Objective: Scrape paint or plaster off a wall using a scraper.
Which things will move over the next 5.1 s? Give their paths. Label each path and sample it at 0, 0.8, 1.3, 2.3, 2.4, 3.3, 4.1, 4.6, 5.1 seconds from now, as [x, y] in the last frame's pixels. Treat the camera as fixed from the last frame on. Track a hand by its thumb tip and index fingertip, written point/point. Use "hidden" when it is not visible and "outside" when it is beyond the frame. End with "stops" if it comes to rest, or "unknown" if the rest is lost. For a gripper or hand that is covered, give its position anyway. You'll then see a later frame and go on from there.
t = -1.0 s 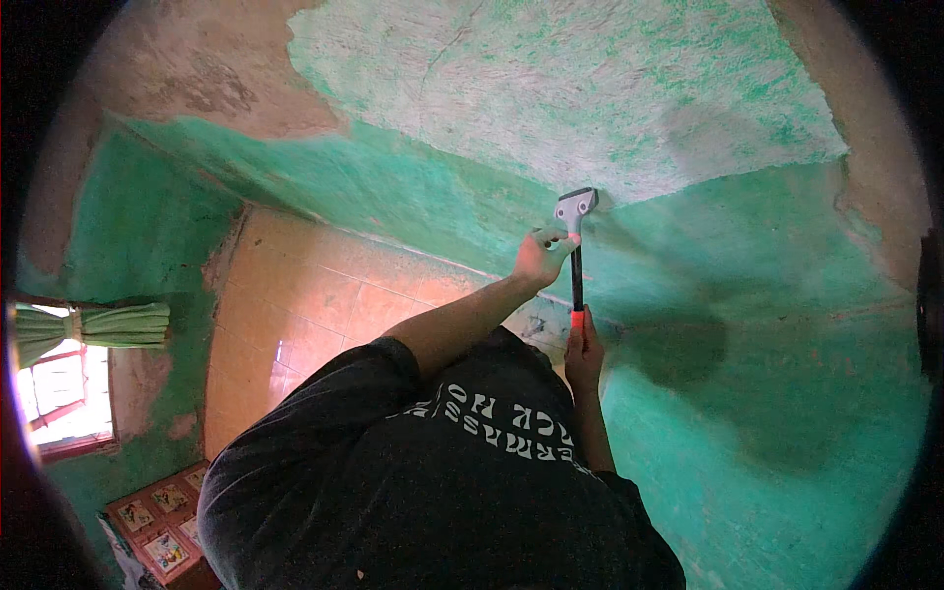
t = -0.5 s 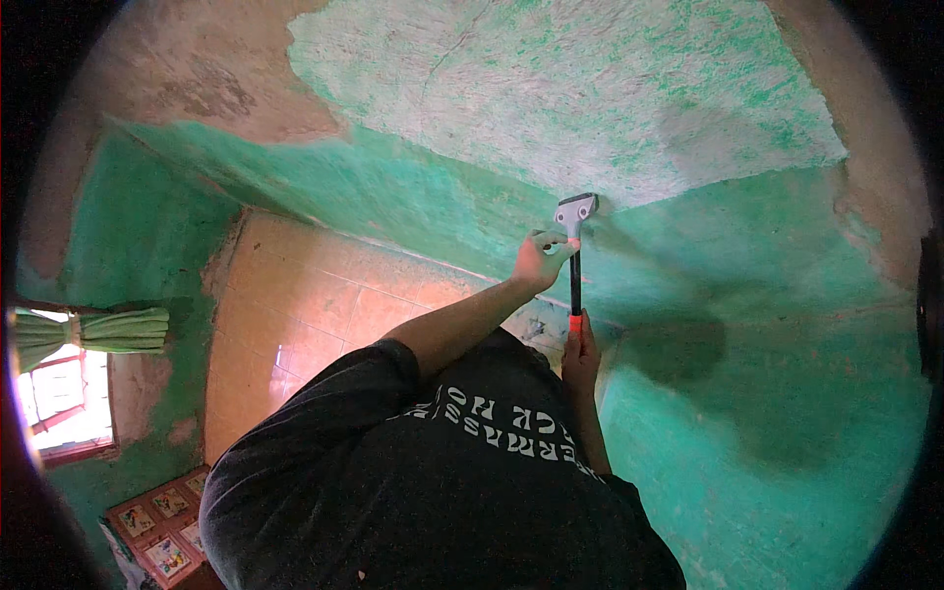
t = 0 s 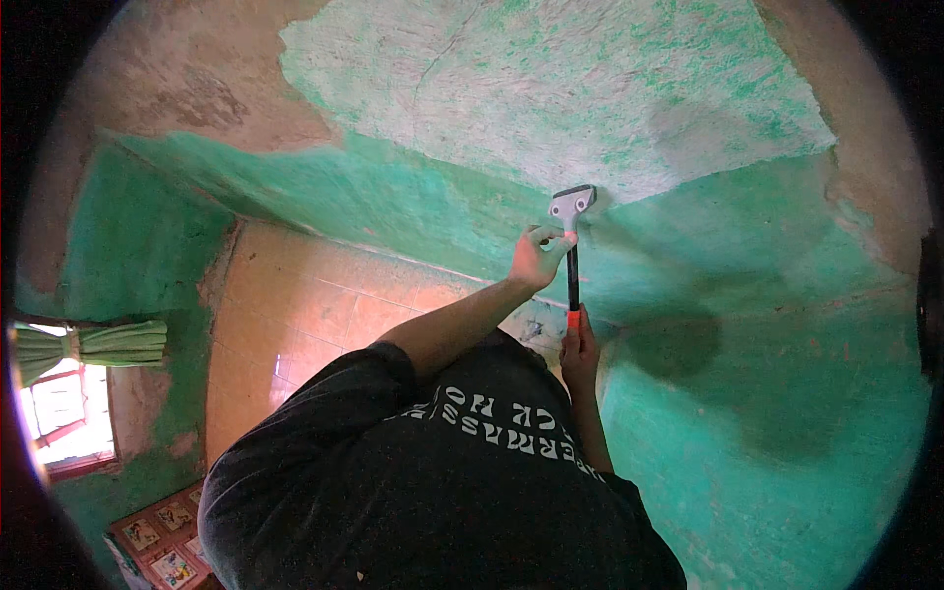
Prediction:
long-handled scraper with gray head and orange-black handle: [572, 260] [575, 259] [577, 256] [573, 236] [570, 242] [565, 247] [570, 234] stops
left hand: [574, 243]/[565, 241] [577, 243]/[565, 237] [578, 241]/[568, 236] [572, 219]/[562, 210] [574, 221]/[564, 210] [568, 228]/[556, 215] [574, 215]/[562, 201] [571, 226]/[565, 216] [571, 222]/[564, 214]
right hand: [571, 329]/[579, 308] [572, 329]/[578, 309] [574, 326]/[582, 306] [565, 314]/[572, 291] [565, 316]/[572, 294] [557, 317]/[567, 294] [560, 309]/[572, 284] stops

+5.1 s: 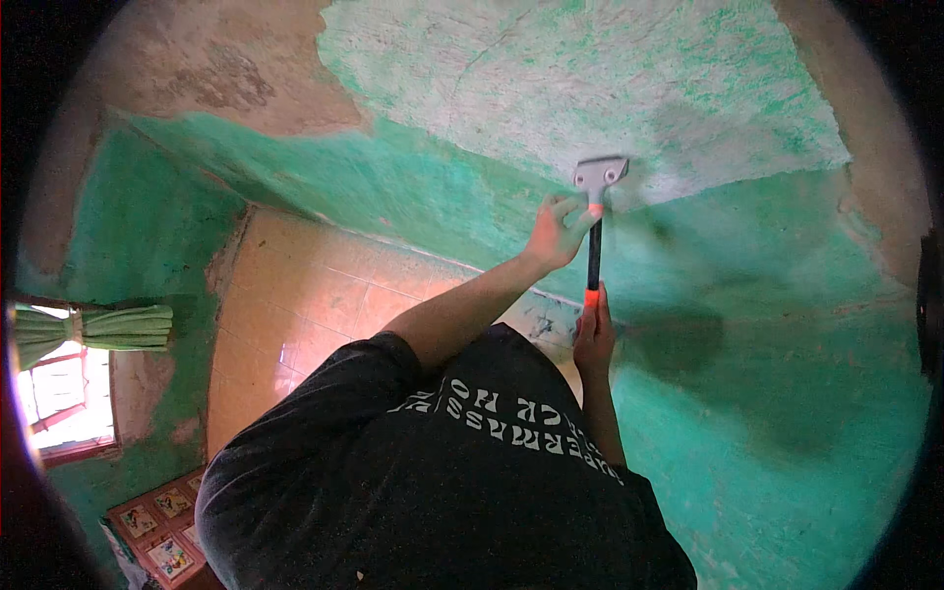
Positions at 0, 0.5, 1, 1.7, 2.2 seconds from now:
left hand: [597, 218]/[590, 211] [579, 217]/[576, 220] [577, 224]/[574, 227] stops

